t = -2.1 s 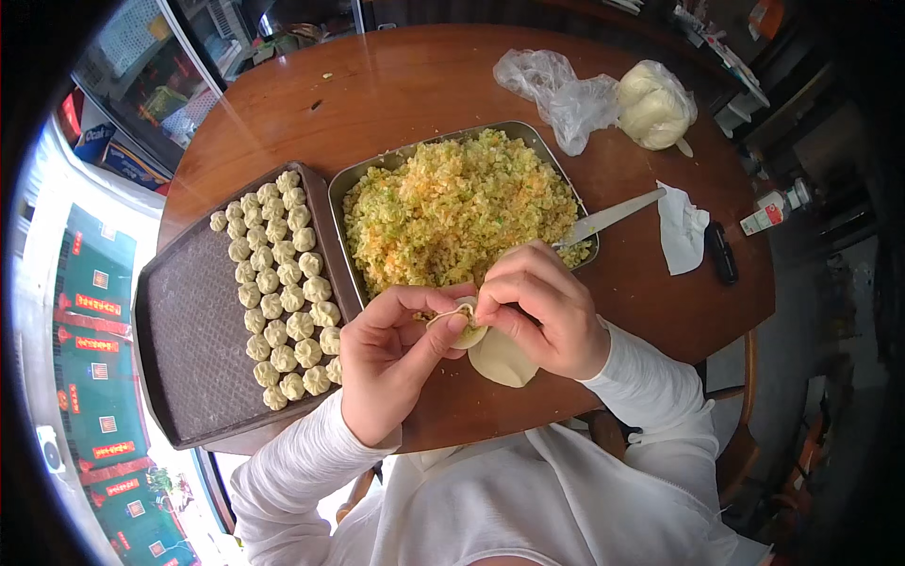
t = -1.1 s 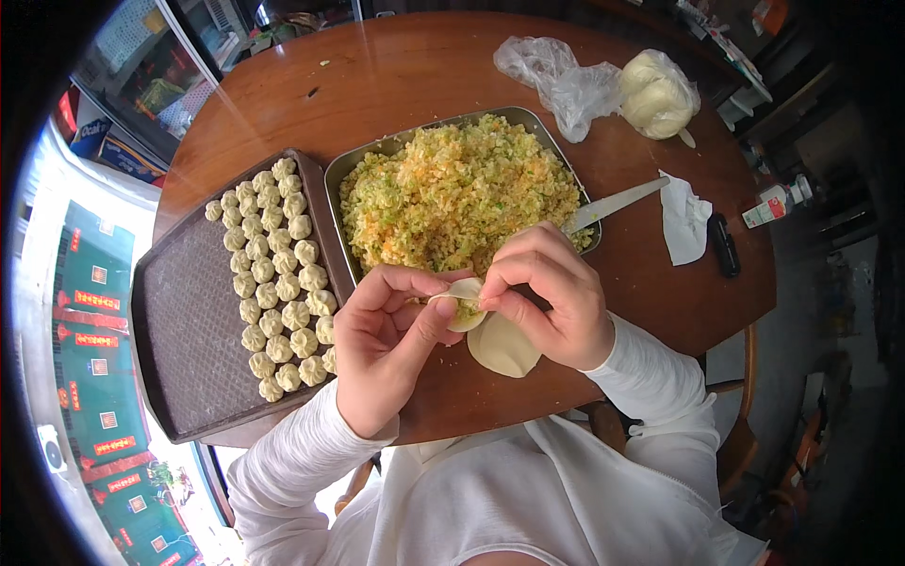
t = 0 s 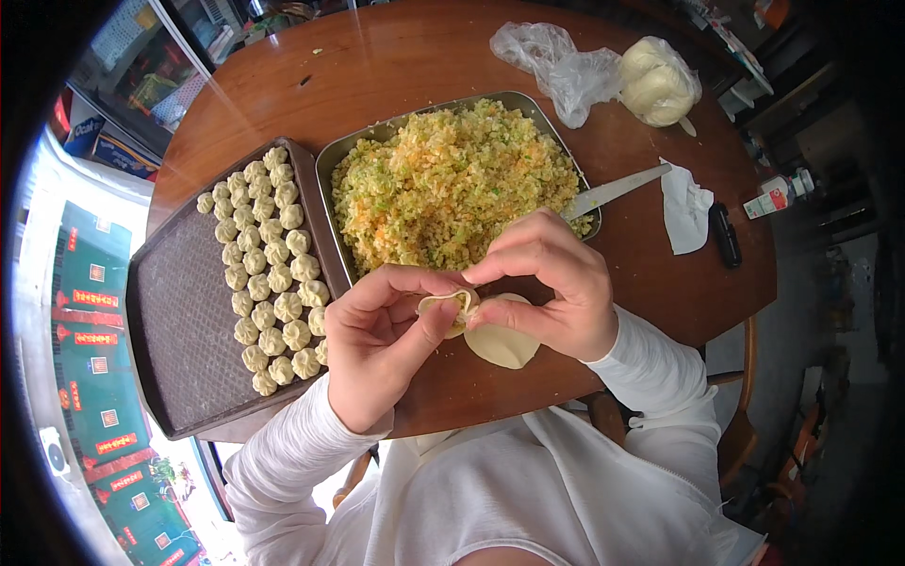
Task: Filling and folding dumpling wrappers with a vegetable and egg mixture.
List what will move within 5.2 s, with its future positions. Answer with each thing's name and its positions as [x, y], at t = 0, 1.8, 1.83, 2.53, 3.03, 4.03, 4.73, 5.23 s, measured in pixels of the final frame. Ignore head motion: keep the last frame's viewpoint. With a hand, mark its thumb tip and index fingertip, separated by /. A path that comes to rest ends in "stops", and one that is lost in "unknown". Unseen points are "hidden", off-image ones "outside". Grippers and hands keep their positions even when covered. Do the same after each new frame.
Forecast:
pleated dumpling: [450, 310] [444, 307] [444, 306] [446, 302] [446, 298] [451, 291] [451, 286] [454, 284]
left hand: [446, 309]/[449, 289] [450, 322]/[433, 288] [447, 320]/[432, 286] [442, 305]/[446, 281] [441, 306]/[442, 270] [430, 303]/[436, 273] [443, 316]/[442, 264] [446, 309]/[451, 263]
right hand: [477, 309]/[483, 282] [471, 326]/[479, 308] [471, 325]/[478, 308] [477, 311]/[479, 293] [479, 303]/[478, 289] [476, 299]/[476, 266] [487, 292]/[483, 276] [482, 287]/[489, 275]

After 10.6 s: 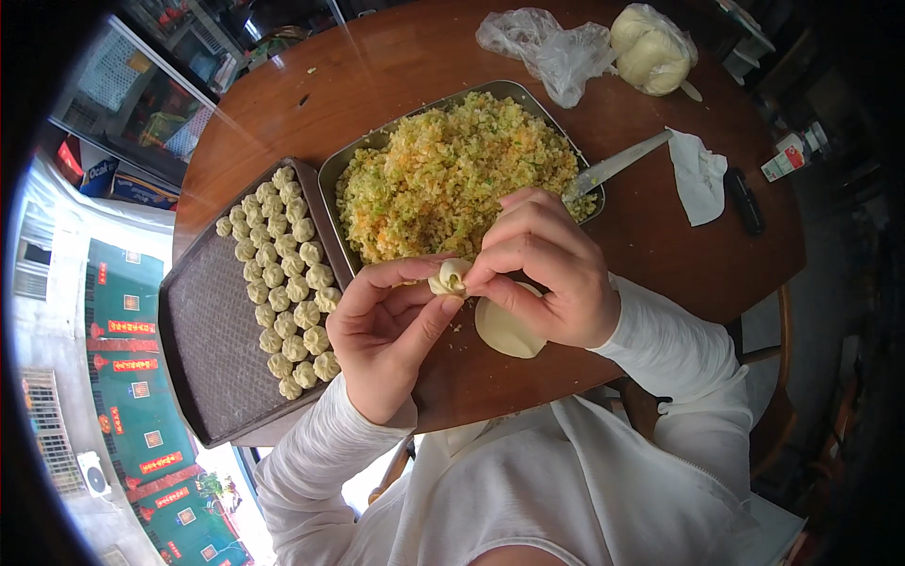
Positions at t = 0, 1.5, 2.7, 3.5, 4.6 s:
pleated dumpling: [451, 279] [446, 275] [451, 288] [452, 293] [464, 314]
left hand: [449, 305]/[429, 266] [448, 302]/[423, 257] [457, 314]/[441, 265] [455, 319]/[430, 259] [478, 335]/[434, 238]
right hand: [481, 286]/[482, 274] [482, 281]/[481, 273] [487, 285]/[479, 279] [483, 297]/[468, 273] [471, 332]/[452, 303]

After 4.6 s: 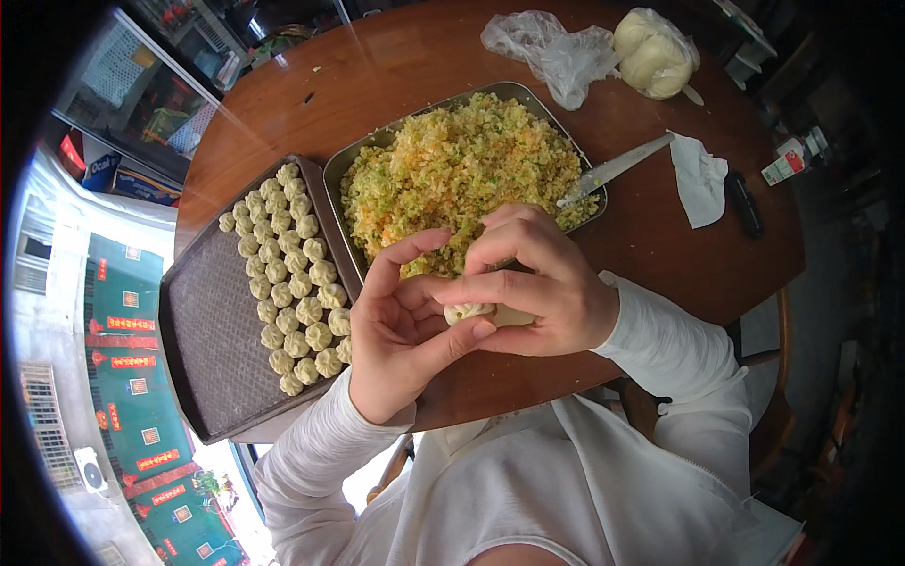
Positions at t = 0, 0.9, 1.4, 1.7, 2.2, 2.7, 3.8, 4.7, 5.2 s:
pleated dumpling: [468, 311] [482, 315] [480, 317] [492, 316] [482, 313] [494, 315] [325, 232] [210, 251] [219, 247]
left hand: [481, 332]/[439, 235] [487, 339]/[449, 242] [485, 338]/[453, 243] [491, 338]/[457, 244] [483, 334]/[446, 242] [485, 341]/[450, 251] [346, 218]/[346, 201] [226, 244]/[217, 239] [230, 240]/[217, 234]
right hand: [474, 329]/[456, 299] [478, 325]/[463, 302] [472, 340]/[464, 309] [471, 339]/[465, 309] [469, 335]/[454, 308] [470, 337]/[470, 301] [498, 340]/[468, 232] [485, 311]/[438, 308] [478, 324]/[452, 323]

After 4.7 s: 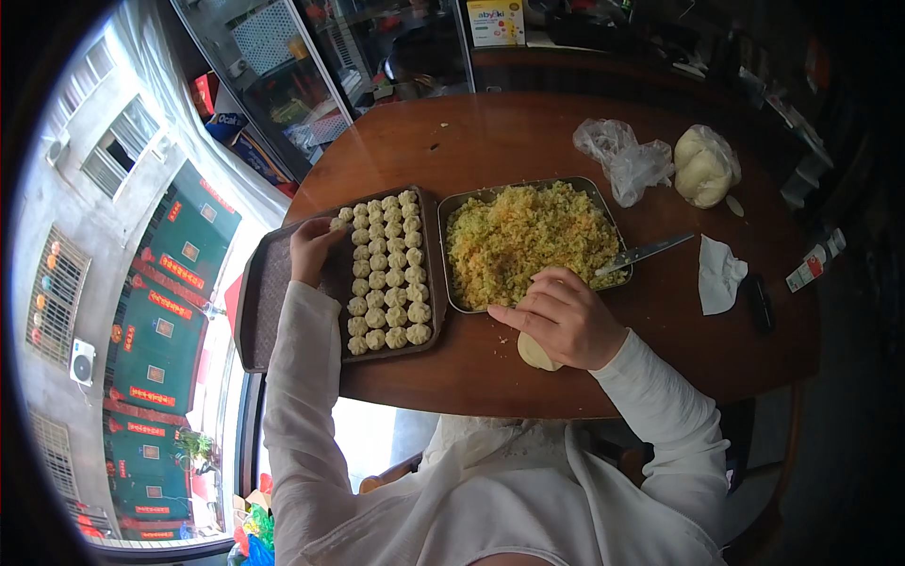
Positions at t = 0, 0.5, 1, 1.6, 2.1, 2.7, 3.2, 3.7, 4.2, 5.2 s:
round dumpling wrapper: [539, 350] [539, 350] [539, 350] [539, 350] [546, 343] [551, 342] [548, 343] [546, 343] [550, 342] [547, 331]
left hand: [342, 229]/[334, 223] [346, 227]/[337, 219] [348, 226]/[340, 219] [347, 223]/[338, 219] [328, 220]/[319, 214] [528, 312]/[544, 297] [528, 333]/[536, 316] [526, 341]/[535, 321] [534, 343]/[538, 325] [548, 356]/[553, 329]
right hand: [528, 322]/[499, 306] [520, 331]/[504, 321] [521, 335]/[506, 324] [552, 323]/[567, 306] [559, 374]/[558, 337] [561, 322]/[565, 314] [564, 326]/[569, 323] [563, 326]/[567, 321] [559, 327]/[563, 320] [553, 329]/[555, 317]

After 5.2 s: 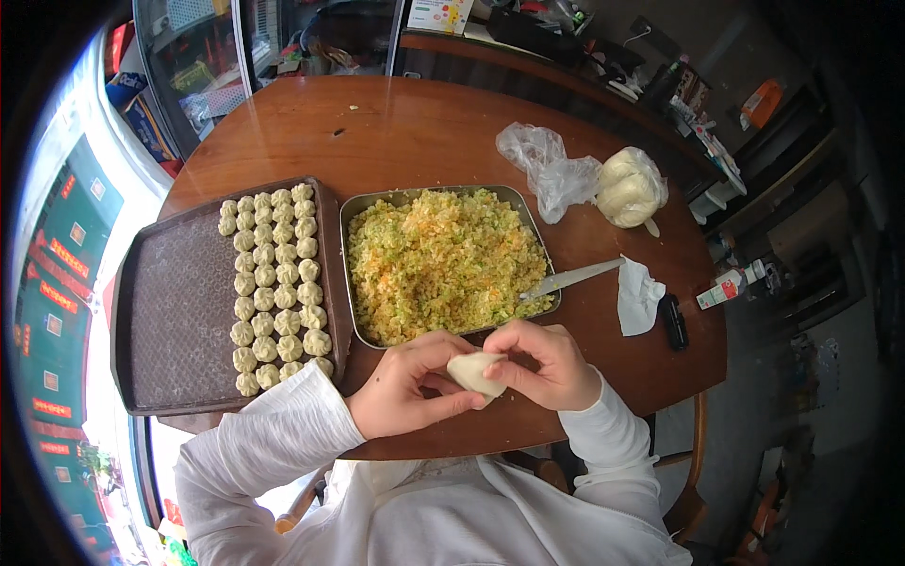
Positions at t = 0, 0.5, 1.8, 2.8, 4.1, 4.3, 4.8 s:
round dumpling wrapper: [478, 372] [474, 351] [481, 394] [480, 401] [484, 408] [484, 406] [482, 395]
flat metal filling spatula: [573, 277] [573, 277] [576, 279] [491, 326] [484, 325] [481, 322] [546, 294]
left hand: [478, 397]/[480, 366] [462, 361]/[476, 355] [467, 391]/[489, 388] [467, 385]/[491, 395] stops
right hand: [486, 371]/[486, 355] [489, 334]/[480, 325] [592, 270]/[585, 265] [518, 337]/[503, 329] [518, 319]/[498, 319] [508, 319]/[492, 319] [595, 295]/[574, 291]

